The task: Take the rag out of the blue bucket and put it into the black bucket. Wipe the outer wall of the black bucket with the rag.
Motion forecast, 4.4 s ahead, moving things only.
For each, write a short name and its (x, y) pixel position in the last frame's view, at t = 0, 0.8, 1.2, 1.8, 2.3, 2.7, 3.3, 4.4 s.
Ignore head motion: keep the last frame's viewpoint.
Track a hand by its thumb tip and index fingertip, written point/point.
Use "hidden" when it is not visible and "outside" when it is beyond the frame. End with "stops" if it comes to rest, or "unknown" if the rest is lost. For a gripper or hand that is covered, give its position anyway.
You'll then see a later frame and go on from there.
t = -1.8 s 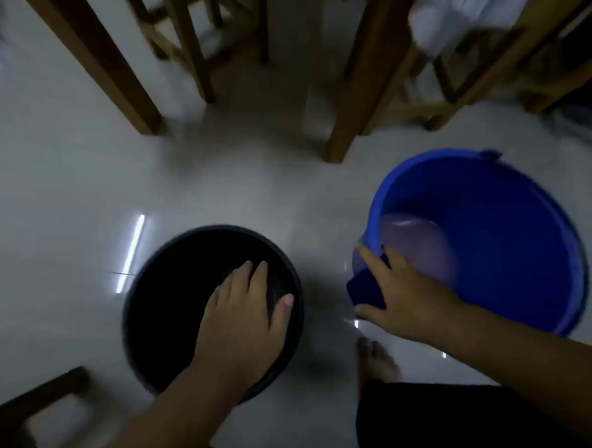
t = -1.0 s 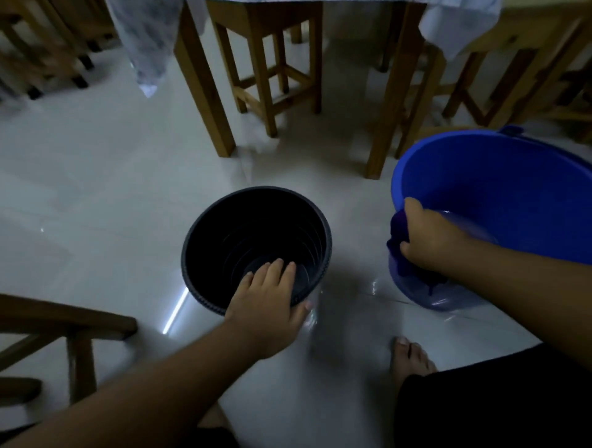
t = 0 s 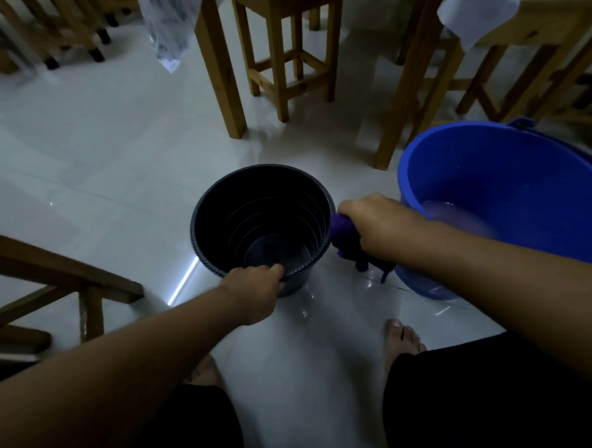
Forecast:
black plastic bucket: (264, 227) (295, 306) (293, 303) (295, 299) (299, 292) (300, 284) (291, 290) (291, 283)
purple rag: (355, 244) (294, 246) (282, 274) (301, 295) (309, 318) (304, 312) (297, 270) (294, 284)
left hand: (281, 283)/(275, 282) (275, 235)/(278, 218) (265, 247)/(257, 240) (268, 243)/(263, 232) (269, 242)/(266, 228) (258, 243)/(256, 227) (268, 239)/(266, 217) (268, 236)/(264, 217)
right hand: (357, 236)/(345, 224) (317, 254)/(285, 226) (309, 309)/(278, 267) (289, 335)/(273, 297) (308, 375)/(275, 343) (304, 363)/(274, 327) (289, 296)/(285, 258) (290, 312)/(274, 276)

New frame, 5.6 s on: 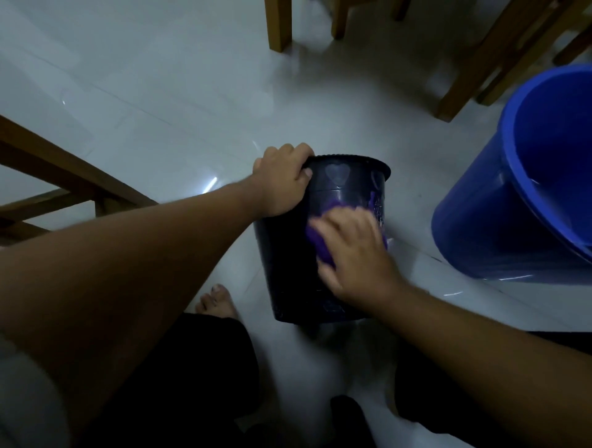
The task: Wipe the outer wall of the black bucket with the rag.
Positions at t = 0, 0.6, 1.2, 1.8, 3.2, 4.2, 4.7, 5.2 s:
black plastic bucket: (319, 238) (317, 235) (312, 237) (312, 238) (300, 234) (296, 233) stops
purple rag: (339, 235) (333, 252) (330, 257) (325, 217) (317, 259) (314, 247) (310, 246) (307, 205)
left hand: (306, 169)/(307, 157) (298, 172)/(296, 165) (314, 170)/(304, 162) (301, 170)/(296, 156) (289, 169)/(277, 160) (307, 162)/(299, 153) (285, 165)/(273, 157) (280, 168)/(268, 160)
right hand: (320, 260)/(317, 216) (326, 279)/(315, 237) (319, 291)/(305, 244) (313, 238)/(316, 196) (310, 297)/(297, 251) (308, 283)/(292, 239) (300, 279)/(291, 233) (296, 225)/(300, 186)

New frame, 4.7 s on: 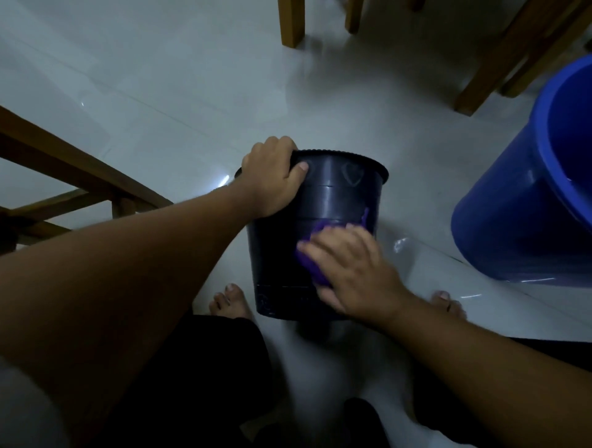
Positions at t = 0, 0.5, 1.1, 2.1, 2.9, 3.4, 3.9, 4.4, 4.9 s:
black plastic bucket: (313, 233) (310, 236) (324, 239) (328, 233) (323, 233) (324, 239) (323, 237) (319, 228) (313, 227)
purple rag: (327, 248) (324, 205) (343, 232) (343, 242) (336, 263) (341, 251) (338, 256) (337, 253) (332, 251)
left hand: (301, 164)/(289, 155) (296, 166)/(284, 158) (318, 160)/(311, 165) (311, 161)/(304, 159) (289, 163)/(306, 147) (315, 169)/(303, 163) (307, 168)/(301, 159) (310, 158)/(303, 151) (306, 158)/(290, 153)
right hand: (317, 282)/(308, 234) (313, 225)/(317, 185) (326, 263)/(319, 223) (320, 275)/(308, 230) (323, 304)/(306, 260) (323, 284)/(317, 239) (324, 296)/(305, 253) (319, 300)/(298, 257) (323, 291)/(303, 251)

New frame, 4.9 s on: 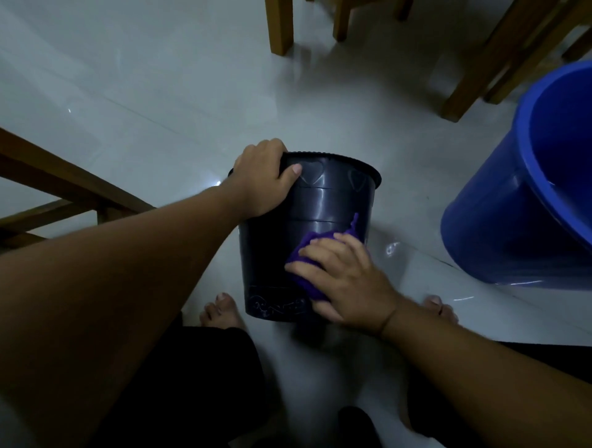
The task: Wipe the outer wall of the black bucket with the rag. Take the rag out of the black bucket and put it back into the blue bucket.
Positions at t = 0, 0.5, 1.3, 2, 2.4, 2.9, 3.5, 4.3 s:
black plastic bucket: (303, 235) (304, 234) (306, 233) (307, 234) (309, 240) (325, 210) (327, 167) (335, 165)
purple rag: (322, 259) (327, 238) (329, 232) (337, 228) (344, 232) (417, 221) (426, 250) (446, 245)
left hand: (295, 166)/(279, 161) (304, 164)/(286, 156) (307, 163)/(289, 153) (311, 162)/(293, 153) (315, 176)/(307, 158) (343, 184)/(348, 155) (327, 215)/(346, 190) (390, 243)/(373, 196)
right hand: (314, 300)/(293, 259) (318, 264)/(315, 214) (312, 232)/(322, 222) (317, 219)/(332, 221) (345, 199)/(341, 216) (392, 149)/(397, 175) (393, 229)/(388, 217) (429, 215)/(432, 195)

